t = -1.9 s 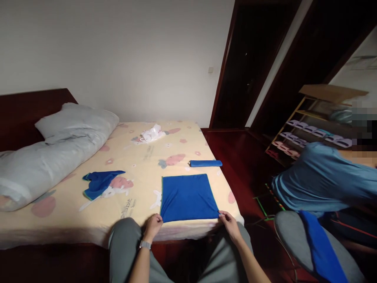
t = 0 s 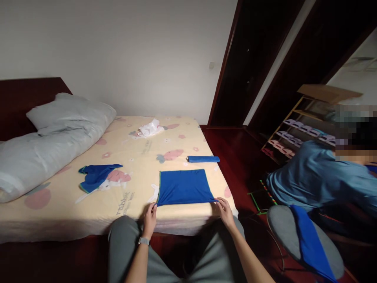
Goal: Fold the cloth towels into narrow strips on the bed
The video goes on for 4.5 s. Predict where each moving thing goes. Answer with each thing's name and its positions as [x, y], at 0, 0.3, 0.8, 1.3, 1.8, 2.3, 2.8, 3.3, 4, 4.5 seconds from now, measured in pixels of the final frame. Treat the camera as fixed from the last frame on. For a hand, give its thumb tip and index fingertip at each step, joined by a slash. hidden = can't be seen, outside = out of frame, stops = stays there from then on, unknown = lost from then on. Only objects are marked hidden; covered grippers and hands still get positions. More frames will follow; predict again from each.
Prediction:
blue towel with green trim: [184, 187] [184, 187] [181, 160] [182, 175] [182, 189] [182, 189] [182, 187] stops
left hand: [156, 206]/[157, 204] [151, 199]/[151, 198] [150, 139]/[149, 140] [156, 184]/[158, 184] [154, 207]/[156, 206] [153, 206]/[154, 205] [153, 202]/[154, 201] [156, 205]/[156, 204] [155, 203]/[155, 203] [155, 199]/[155, 199]
right hand: [217, 202]/[214, 199] [220, 196]/[217, 192] [215, 144]/[213, 145] [211, 184]/[209, 185] [213, 205]/[210, 205] [213, 204]/[210, 203] [213, 200]/[210, 201] [212, 204]/[211, 202] [211, 202]/[210, 202] [210, 195]/[208, 195]

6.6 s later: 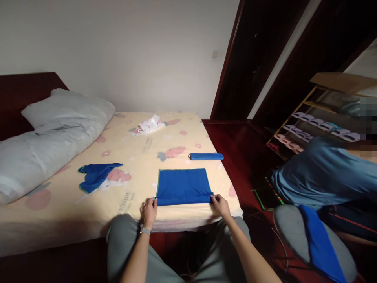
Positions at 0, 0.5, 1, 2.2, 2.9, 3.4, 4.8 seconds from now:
left hand: [156, 200]/[155, 201] [157, 201]/[156, 203] [165, 204]/[168, 197] [154, 209]/[162, 204] [156, 200]/[154, 200] [155, 201]/[155, 198] [167, 209]/[169, 198]
right hand: [213, 196]/[214, 200] [213, 197]/[215, 202] [209, 201]/[208, 196] [218, 206]/[210, 200] [215, 197]/[212, 198] [216, 199]/[213, 194] [201, 207]/[199, 195]

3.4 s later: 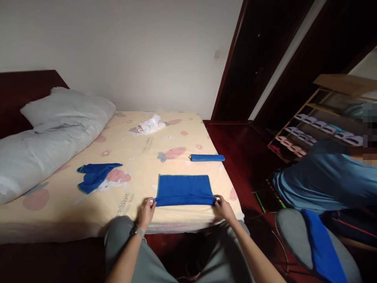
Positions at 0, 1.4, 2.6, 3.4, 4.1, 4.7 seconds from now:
left hand: [155, 202]/[155, 199] [166, 210]/[169, 199] [159, 195]/[157, 191] [156, 191]/[158, 188] [170, 199]/[171, 188] [181, 200]/[181, 189]
right hand: [216, 200]/[214, 195] [201, 208]/[199, 196] [212, 190]/[210, 191] [213, 189]/[212, 190] [204, 196]/[202, 187] [187, 198]/[187, 187]

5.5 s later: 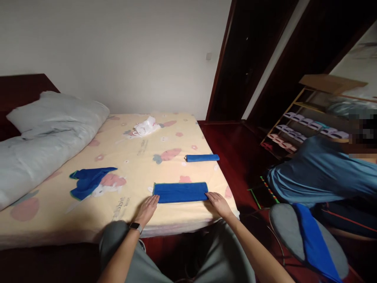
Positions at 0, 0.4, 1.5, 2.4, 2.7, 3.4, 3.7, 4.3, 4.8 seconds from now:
blue towel with green trim: [180, 193] [182, 201] [180, 196] [181, 195] [181, 189] [180, 184] stops
left hand: [152, 206]/[160, 198] [152, 211]/[156, 203] [170, 206]/[173, 195] [156, 201]/[161, 194] [157, 190]/[157, 192] [157, 184]/[154, 187] [159, 185]/[155, 189] [151, 197]/[149, 193] [159, 188]/[158, 192]
right hand: [211, 201]/[205, 195] [212, 208]/[208, 201] [194, 201]/[190, 190] [207, 199]/[202, 189] [207, 188]/[206, 188] [205, 181]/[206, 186] [207, 181]/[209, 186] [204, 182]/[208, 186] [204, 179]/[206, 183]

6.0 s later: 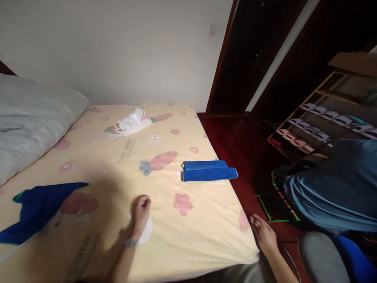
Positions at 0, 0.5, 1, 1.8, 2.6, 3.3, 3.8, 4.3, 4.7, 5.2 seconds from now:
blue towel with green trim: [38, 207] [75, 224] [133, 251] outside outside outside [166, 245] [167, 254] [166, 241] [168, 234]

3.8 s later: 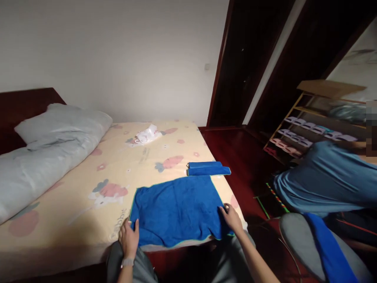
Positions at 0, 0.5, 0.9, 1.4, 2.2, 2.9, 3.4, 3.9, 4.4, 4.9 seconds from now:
blue towel with green trim: [178, 211] [179, 216] [178, 208] [179, 200] [182, 198] [185, 204] [185, 204] [184, 204] [178, 199] [155, 206]
left hand: [137, 215]/[131, 214] [125, 228]/[126, 224] [137, 193]/[135, 193] [146, 185]/[143, 186] [140, 215]/[137, 209] [131, 236]/[131, 227] [232, 238]/[234, 230] unknown
right hand: [221, 204]/[223, 203] [236, 222]/[236, 225] [220, 188]/[219, 191] [217, 173]/[218, 176] [227, 205]/[232, 202] [243, 228]/[243, 223] [246, 226]/[244, 224] [216, 174]/[217, 174] [194, 168]/[195, 169] [153, 174]/[154, 177]

